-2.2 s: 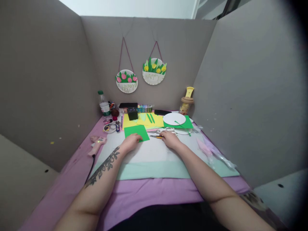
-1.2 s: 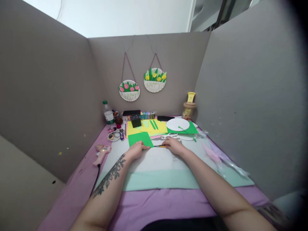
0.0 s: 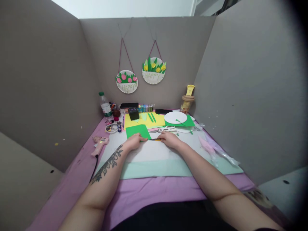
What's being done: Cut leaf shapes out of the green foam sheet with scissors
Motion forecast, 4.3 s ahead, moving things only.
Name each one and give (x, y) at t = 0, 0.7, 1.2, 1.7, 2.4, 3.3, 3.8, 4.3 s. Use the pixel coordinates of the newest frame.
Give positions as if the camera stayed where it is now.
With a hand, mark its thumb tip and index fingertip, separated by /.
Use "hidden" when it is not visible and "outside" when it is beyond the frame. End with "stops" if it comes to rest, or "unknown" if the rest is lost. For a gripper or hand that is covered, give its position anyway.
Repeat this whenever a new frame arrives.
yellow and black craft knife: (158, 140) (156, 140) (154, 141) (153, 141) (148, 142) (144, 144) (141, 145) (135, 149)
right hand: (162, 140)/(157, 139) (160, 140)/(156, 140) (157, 141)/(152, 141) (156, 141)/(151, 140) (152, 142)/(148, 142) (148, 144)/(144, 144) (144, 145)/(143, 145) (140, 148)/(138, 148)

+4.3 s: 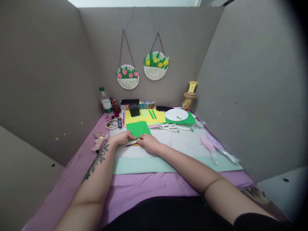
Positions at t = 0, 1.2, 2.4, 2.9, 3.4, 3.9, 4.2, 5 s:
yellow and black craft knife: (136, 145) (168, 133) stops
white-handled scissors: (165, 126) (165, 126) (165, 126) (165, 126) (165, 128) (167, 120) (176, 115) (173, 117)
narrow green foam strip: hidden (154, 128) (143, 127) (131, 124) stops
left hand: (134, 140)/(137, 141) (148, 134)/(146, 138) (138, 126)/(134, 130) stops
right hand: (140, 144)/(138, 144) (149, 132)/(151, 135) (153, 131)/(155, 133) (166, 126)/(164, 127) (172, 129)/(168, 127) (170, 126)/(169, 125) (172, 122)/(172, 118) (168, 121)/(168, 119)

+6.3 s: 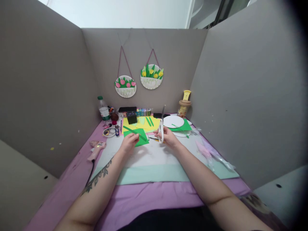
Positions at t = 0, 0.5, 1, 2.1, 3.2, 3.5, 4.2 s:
white-handled scissors: (162, 126) (164, 125) (170, 123) (142, 142) stops
narrow green foam strip: (136, 133) (142, 138) (131, 132) (119, 129) (120, 129) stops
left hand: (139, 135)/(137, 138) (145, 141)/(145, 141) (136, 132)/(134, 137) (130, 131)/(126, 132) stops
right hand: (157, 134)/(159, 131) (158, 132)/(159, 129) (164, 127)/(166, 125) (146, 155)/(145, 151) (144, 153)/(146, 149) (144, 152)/(146, 149) (147, 152)/(147, 149)

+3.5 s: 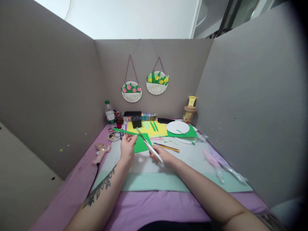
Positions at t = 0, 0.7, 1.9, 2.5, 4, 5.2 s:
narrow green foam strip: (126, 132) (127, 131) (130, 128) (131, 130) (134, 132) (136, 133)

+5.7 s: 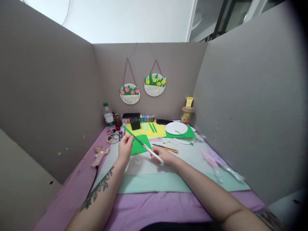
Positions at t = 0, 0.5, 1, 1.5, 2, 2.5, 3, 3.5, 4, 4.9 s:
narrow green foam strip: (134, 136) (135, 136) (137, 137) (137, 139) (139, 141) (139, 142) (141, 143) (143, 145) (144, 146) (141, 150)

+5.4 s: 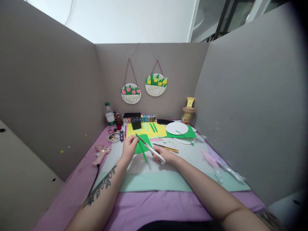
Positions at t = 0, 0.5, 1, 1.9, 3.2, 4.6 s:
white-handled scissors: (150, 148) (151, 146) (153, 141) (155, 143) (148, 149) (148, 148)
narrow green foam strip: (142, 150) (144, 150) (140, 143) (150, 146) (124, 133) (126, 132)
left hand: (138, 139)/(136, 143) (138, 138)/(137, 143) (137, 138)/(137, 139) (152, 148)/(149, 151) (135, 136)/(133, 142) (137, 137)/(135, 142)
right hand: (154, 159)/(154, 156) (155, 156)/(156, 154) (153, 152)/(154, 150) (152, 152)/(155, 148) (151, 163)/(151, 158) (151, 160)/(152, 157)

